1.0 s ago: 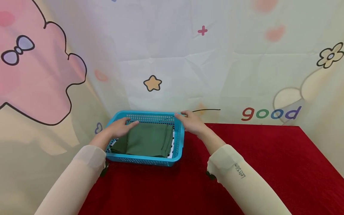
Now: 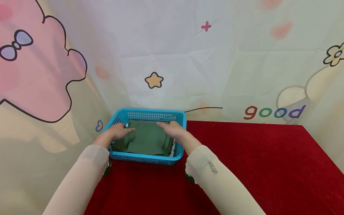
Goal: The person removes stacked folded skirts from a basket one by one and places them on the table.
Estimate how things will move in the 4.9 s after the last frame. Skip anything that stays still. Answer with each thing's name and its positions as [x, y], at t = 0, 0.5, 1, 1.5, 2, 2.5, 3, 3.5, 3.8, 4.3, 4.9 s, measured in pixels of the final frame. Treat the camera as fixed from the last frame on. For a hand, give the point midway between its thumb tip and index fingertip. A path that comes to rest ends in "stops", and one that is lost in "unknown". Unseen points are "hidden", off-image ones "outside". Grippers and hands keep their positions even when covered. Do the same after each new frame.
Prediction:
folded green skirt: [145, 139] [145, 139] [148, 137] [149, 136] [147, 136] [146, 135] [145, 134] [146, 129] [146, 126] [151, 119] [160, 113]
left hand: [135, 126] [135, 130] [135, 131] [136, 131] [135, 127] [134, 127] [135, 125] [133, 119] [133, 115] [137, 107] [148, 95]
right hand: [166, 122] [166, 123] [166, 125] [166, 127] [166, 129] [164, 130] [165, 129] [165, 123] [165, 120] [170, 112] [173, 114]

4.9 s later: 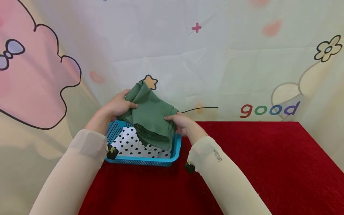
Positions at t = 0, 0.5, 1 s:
folded green skirt: [150, 115] [162, 102] [182, 98]
left hand: [142, 98] [156, 85] [170, 83]
right hand: [169, 115] [174, 109] [197, 100]

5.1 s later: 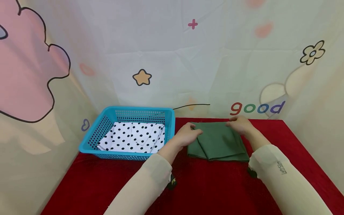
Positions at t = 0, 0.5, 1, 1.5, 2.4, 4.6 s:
left hand: [199, 127] [181, 118] [154, 115] [131, 119] [123, 126] [120, 135]
right hand: [226, 121] [206, 116] [186, 114] [169, 114] [155, 124] [155, 130]

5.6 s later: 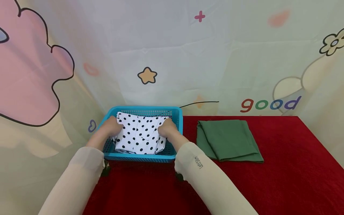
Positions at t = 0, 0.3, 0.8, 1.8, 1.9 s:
folded white polka-dot skirt: [140, 133] [140, 129] [142, 122] [166, 114] hidden
left hand: [124, 122] [124, 118] [125, 111] [145, 104] unknown
right hand: [167, 124] [166, 120] [170, 114] [194, 103] unknown

